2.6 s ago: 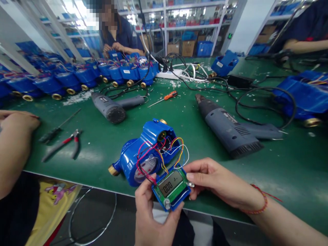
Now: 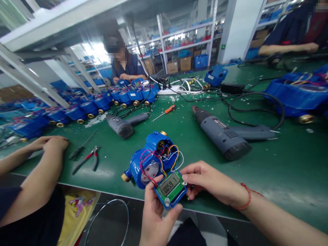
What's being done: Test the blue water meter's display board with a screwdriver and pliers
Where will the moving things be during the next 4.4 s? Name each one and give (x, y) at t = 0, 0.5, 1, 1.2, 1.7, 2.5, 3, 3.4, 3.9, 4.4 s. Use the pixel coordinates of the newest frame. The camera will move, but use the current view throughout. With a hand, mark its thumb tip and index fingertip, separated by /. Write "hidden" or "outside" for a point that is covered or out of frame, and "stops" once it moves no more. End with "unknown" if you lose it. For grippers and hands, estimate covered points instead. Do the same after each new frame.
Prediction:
LCD display board in blue holder: (171, 189) (172, 187) (170, 188) (168, 188) (174, 186) (163, 205) (170, 187) stops
left hand: (181, 202)/(159, 180) (180, 202)/(162, 177) (179, 203)/(158, 175) (175, 201)/(154, 171) (172, 202)/(153, 179) (153, 218)/(138, 193) (157, 219)/(143, 187) (166, 217)/(151, 183) (159, 218)/(146, 184) (153, 215)/(151, 180)

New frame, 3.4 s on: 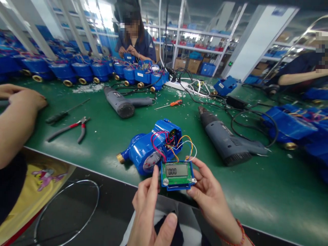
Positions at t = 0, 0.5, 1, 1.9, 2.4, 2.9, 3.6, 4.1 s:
left hand: (169, 208)/(155, 170) (161, 208)/(148, 170) (156, 204)/(151, 167) (152, 216)/(153, 180) (132, 218)/(118, 181) (137, 226)/(104, 187) (138, 235)/(116, 181) (133, 226)/(120, 182)

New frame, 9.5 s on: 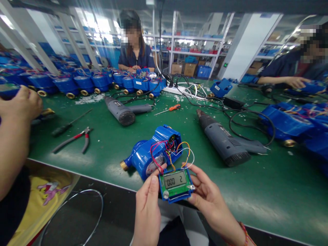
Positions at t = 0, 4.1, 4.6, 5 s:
LCD display board in blue holder: (176, 184) (177, 183) (182, 175) (180, 177)
orange-handled screwdriver: hidden (205, 142) (201, 158) (200, 161)
left hand: (155, 174)/(162, 166) (174, 184)/(172, 172) (186, 192)/(171, 165) (189, 193)/(170, 166)
right hand: (188, 193)/(183, 166) (198, 145)/(195, 142) (196, 166)/(189, 167) (194, 169)/(188, 170)

